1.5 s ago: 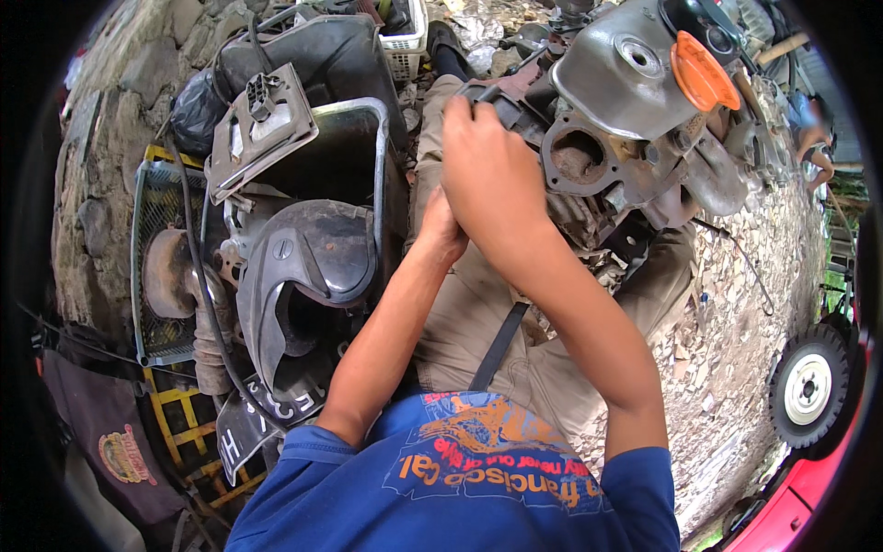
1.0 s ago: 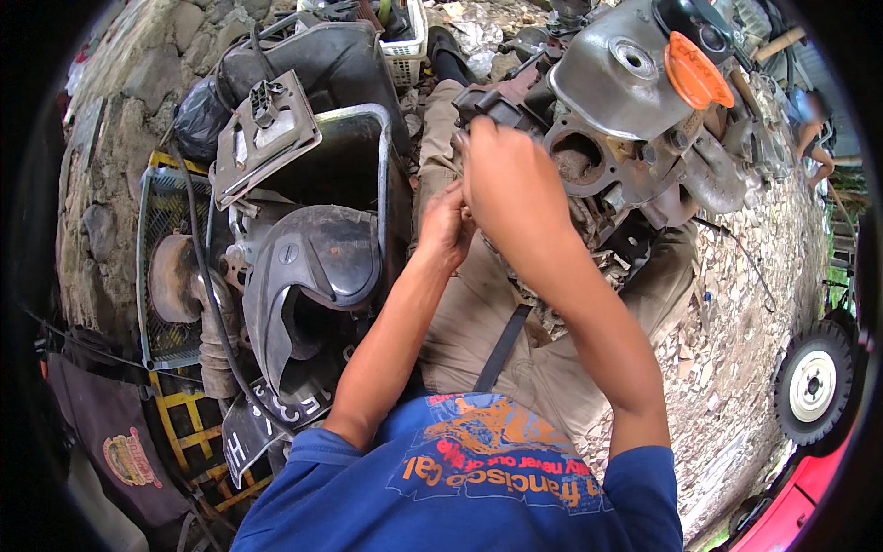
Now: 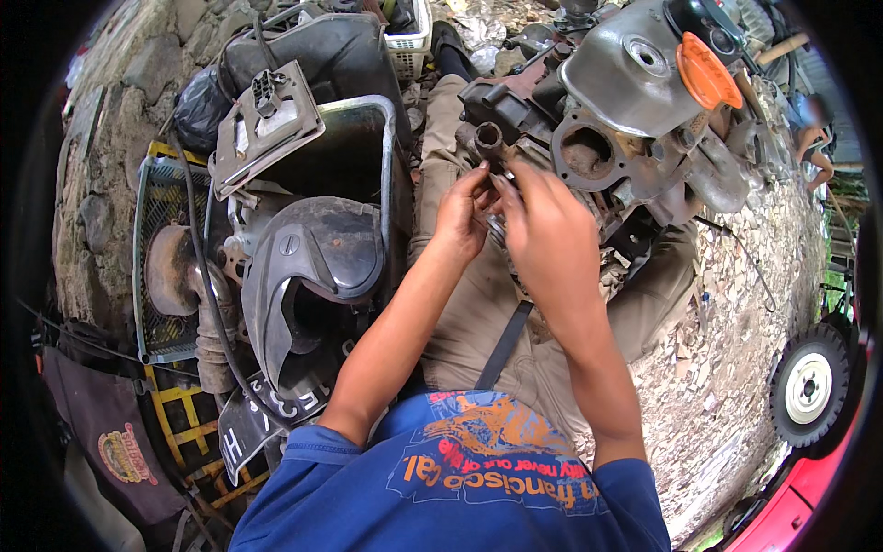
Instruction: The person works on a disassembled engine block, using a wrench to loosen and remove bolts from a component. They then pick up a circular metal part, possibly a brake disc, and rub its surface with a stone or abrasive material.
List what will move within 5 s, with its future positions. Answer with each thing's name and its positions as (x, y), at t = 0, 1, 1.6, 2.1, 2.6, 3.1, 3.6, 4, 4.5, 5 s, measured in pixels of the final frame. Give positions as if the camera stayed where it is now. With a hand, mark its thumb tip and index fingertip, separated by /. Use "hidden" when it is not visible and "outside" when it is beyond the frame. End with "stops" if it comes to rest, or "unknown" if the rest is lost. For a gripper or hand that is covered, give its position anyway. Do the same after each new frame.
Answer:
steel wrench: (508, 178) (537, 196) (516, 185) (406, 142) (416, 103) (513, 205) (525, 193) (485, 176) (404, 146) (411, 143)
left hand: (481, 168)/(494, 170) (488, 174)/(489, 169) (490, 170)/(493, 167) (468, 166)/(479, 154) (465, 165)/(473, 153) (463, 170)/(472, 170) (484, 169)/(488, 166) (481, 171)/(488, 166) (460, 162)/(476, 157) (466, 168)/(471, 158)
right hand: (512, 194)/(516, 176) (558, 225)/(566, 211) (514, 198)/(522, 175) (420, 141)/(430, 139) (427, 109)/(440, 114) (541, 223)/(535, 208) (539, 224)/(542, 203) (492, 192)/(495, 170) (414, 155)/(424, 147) (420, 155)/(426, 138)

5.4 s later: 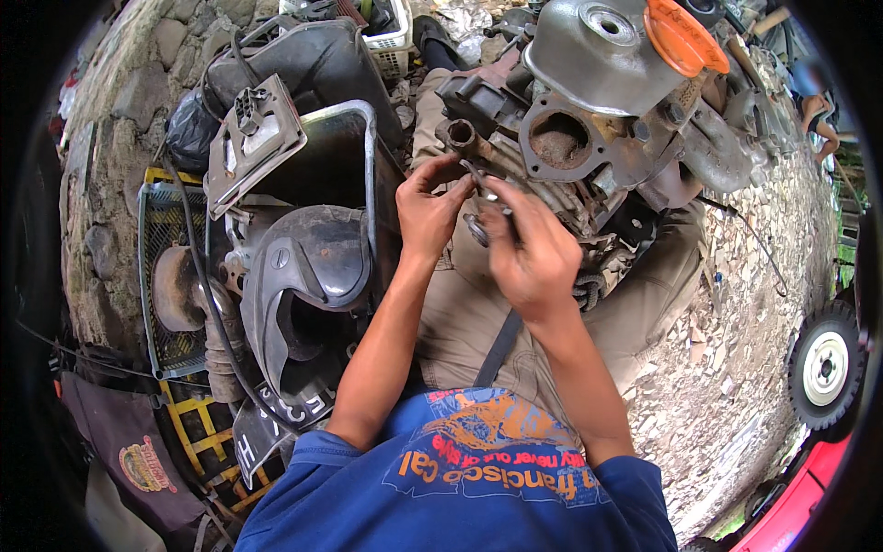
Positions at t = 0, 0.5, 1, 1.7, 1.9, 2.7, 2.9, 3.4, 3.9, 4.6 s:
steel wrench: (484, 188) (518, 190) (552, 218) (575, 229) (585, 234) (513, 278) stops
left hand: (465, 175)/(460, 159) (464, 178)/(473, 159) (484, 169)/(479, 160) (472, 159)/(477, 165) stops
right hand: (488, 208)/(497, 180) (538, 213)/(544, 193) (593, 249)/(592, 225) (594, 236)/(578, 236) (563, 223)/(563, 226) (509, 193)/(498, 200) (510, 196)/(499, 199) (509, 196)/(500, 196) stops

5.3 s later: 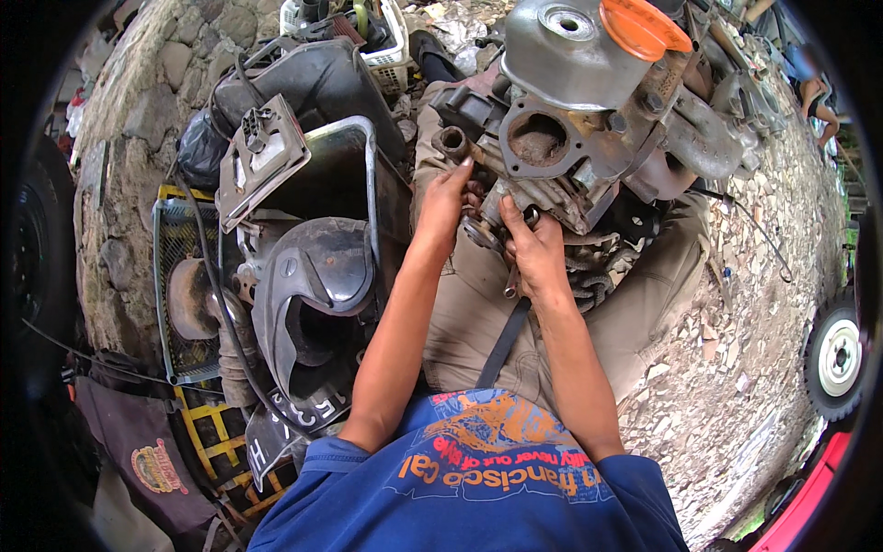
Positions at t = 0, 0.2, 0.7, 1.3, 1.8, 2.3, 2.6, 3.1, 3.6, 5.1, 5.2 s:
right hand: (504, 200)/(499, 200) (504, 196)/(497, 202) (507, 198)/(506, 216) (508, 198)/(508, 217) (509, 195)/(504, 212) (511, 196)/(499, 217) (512, 194)/(499, 212) stops

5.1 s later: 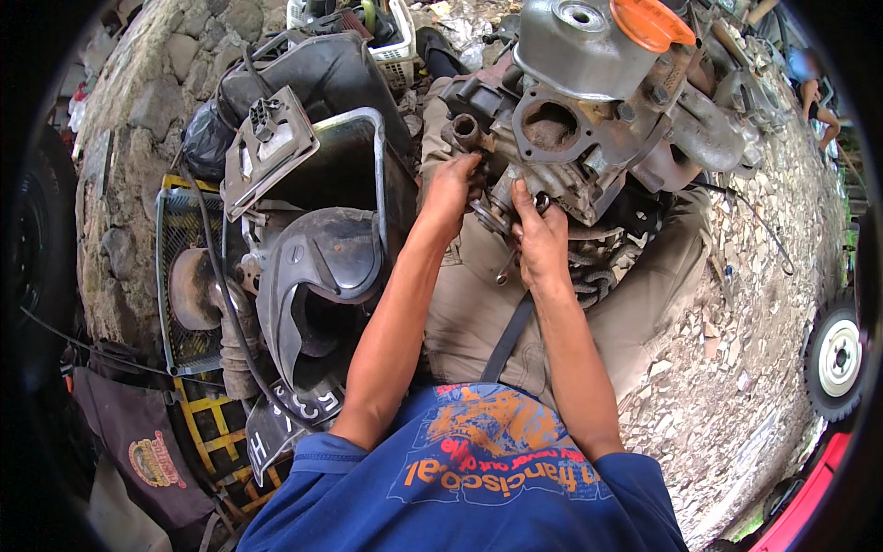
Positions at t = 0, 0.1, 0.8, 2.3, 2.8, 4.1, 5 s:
steel wrench: (508, 265) (507, 265) (508, 264) (509, 264) (511, 266) (523, 324) hidden
rusty round water pump housing: (526, 178) (526, 178) (526, 178) (526, 178) (527, 182) (538, 247) (562, 313)
long dark bolt: hidden hidden hidden hidden (454, 179) (410, 193) (398, 213)
left hand: (478, 152)/(483, 164) (473, 152)/(484, 168) (482, 153)/(488, 171) (471, 155)/(483, 171) (452, 176)/(466, 198) (418, 224)/(438, 235) (402, 248)/(449, 209)
right hand: (517, 182)/(511, 198) (517, 182)/(512, 199) (518, 185)/(512, 201) (516, 185)/(512, 210) (518, 188)/(514, 213) (524, 256)/(523, 248) (569, 305)/(564, 252)

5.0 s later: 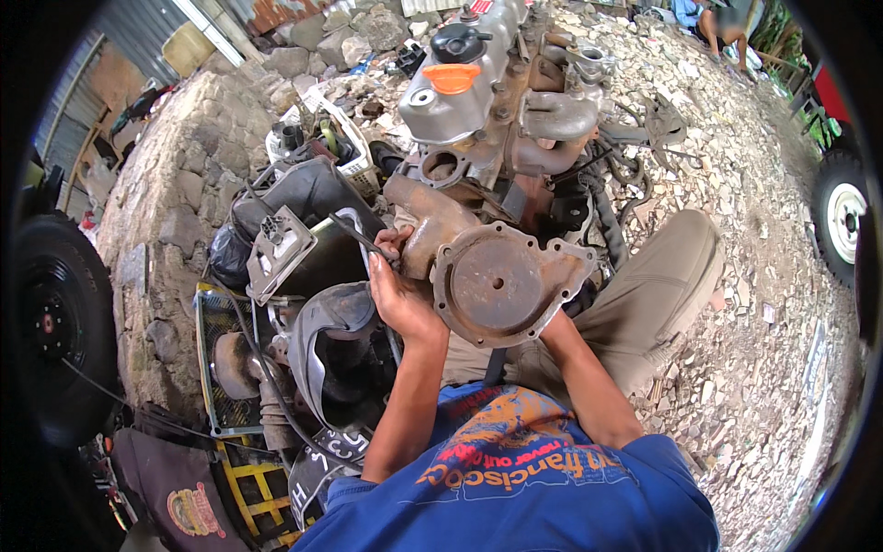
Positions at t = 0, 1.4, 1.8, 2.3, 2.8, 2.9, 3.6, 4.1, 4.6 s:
steel wrench: hidden hidden hidden (610, 233) (610, 217) (610, 210) (600, 211) (592, 221) (590, 233)
rusty round water pump housing: (483, 269) (608, 245) (617, 263) (682, 169) (672, 152) (678, 151) (665, 151) (649, 148) (637, 155)
long dark bolt: (363, 240) (567, 188) (625, 233) (709, 14) (590, 15) (567, 20) (635, 57) (613, 56) (598, 81)
left hand: (370, 260)/(391, 231) (573, 228)/(589, 212) (627, 269)/(627, 272) (695, 38)/(678, 62) (569, 30)/(560, 29) (554, 28)/(547, 30) (611, 63)/(596, 69) (590, 65)/(581, 77) (572, 91)/(562, 79)
right hand: (511, 282)/(498, 251) (618, 243)/(590, 226) (610, 282)/(591, 251) (671, 219)/(643, 174) (678, 184)/(650, 166) (684, 176)/(657, 160) (671, 168)/(646, 157) (647, 171)/(623, 164) (643, 177)/(618, 172)

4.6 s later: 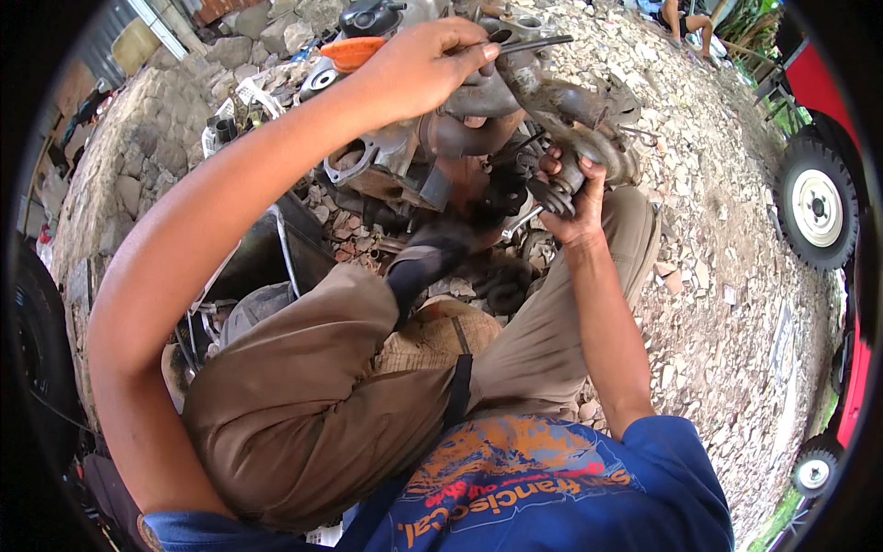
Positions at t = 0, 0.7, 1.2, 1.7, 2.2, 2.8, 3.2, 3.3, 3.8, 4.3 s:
steel wrench: (524, 221) (604, 242) (635, 228) (677, 268) (615, 300) (676, 318) hidden hidden hidden hidden
rusty round water pump housing: (579, 131) (678, 182) (692, 170) (695, 212) (639, 267) (693, 279) (790, 187) (810, 160) hidden hidden
long dark bolt: (530, 46) (705, 113) (650, 163) (622, 187) (606, 200) (654, 172) hidden hidden hidden hidden
left hand: (496, 57)/(488, 46) (671, 102)/(658, 101) (705, 75)/(702, 90) (674, 146)/(667, 153) (606, 206)/(595, 206) (653, 172)/(636, 184) (739, 112)/(738, 186) (750, 76)/(783, 150) unknown
right hand: (587, 156)/(558, 150) (678, 206)/(651, 196) (698, 185)/(677, 180) (693, 212)/(688, 219) (637, 264)/(629, 266) (692, 278)/(678, 283) (806, 172)/(800, 181) (817, 155)/(809, 156) unknown

